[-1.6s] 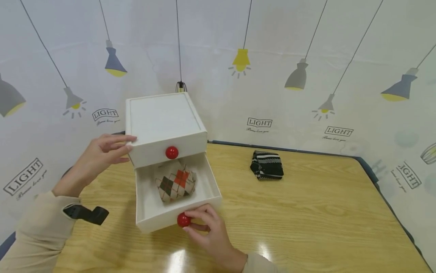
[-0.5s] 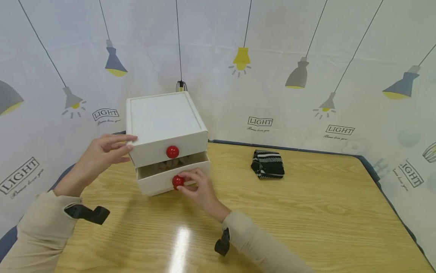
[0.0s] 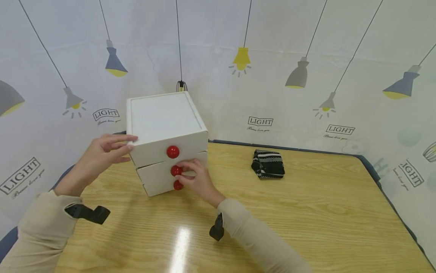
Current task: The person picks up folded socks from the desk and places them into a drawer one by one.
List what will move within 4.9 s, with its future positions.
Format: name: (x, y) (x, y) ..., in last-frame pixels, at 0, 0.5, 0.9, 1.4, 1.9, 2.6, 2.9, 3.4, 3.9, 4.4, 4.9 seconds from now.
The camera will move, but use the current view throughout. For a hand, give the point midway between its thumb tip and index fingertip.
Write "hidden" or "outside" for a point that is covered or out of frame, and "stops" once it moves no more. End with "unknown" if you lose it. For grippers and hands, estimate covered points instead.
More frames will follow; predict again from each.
white drawer with red knob: (172, 187) (172, 187) (172, 187) (173, 184) (176, 188) (181, 203) (182, 208) stops
right hand: (180, 170) (181, 169) (183, 185) (180, 182) (182, 190) (192, 219) (193, 228) (195, 233) (217, 219) (265, 164) (275, 159)

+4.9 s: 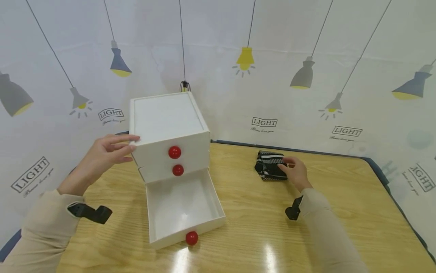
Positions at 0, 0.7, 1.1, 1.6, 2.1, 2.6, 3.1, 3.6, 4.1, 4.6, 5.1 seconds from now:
folded black socks with white stripes: (271, 166) (271, 166) (271, 168) (271, 169) (270, 169) (254, 170) (217, 185) (190, 198) (182, 202) (182, 206) (182, 208)
right hand: (279, 160) (278, 162) (277, 163) (275, 165) (273, 164) (258, 164) (224, 176) (199, 184) (190, 188) stops

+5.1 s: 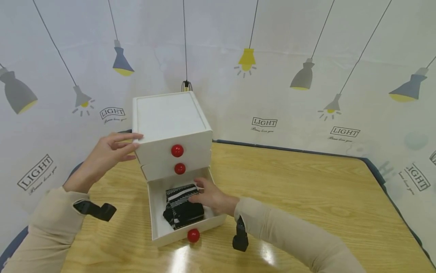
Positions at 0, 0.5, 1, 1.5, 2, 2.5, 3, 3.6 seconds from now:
white drawer with red knob: (187, 209) (187, 209) (187, 209) (187, 209) (186, 209) (184, 201) (180, 190) (179, 184)
folded black socks with white stripes: (183, 206) (184, 206) (184, 206) (184, 206) (184, 206) (181, 194) (177, 181) hidden
right hand: (193, 187) (198, 194) (201, 226) (199, 235) (196, 234) (190, 217) (186, 197) (185, 185)

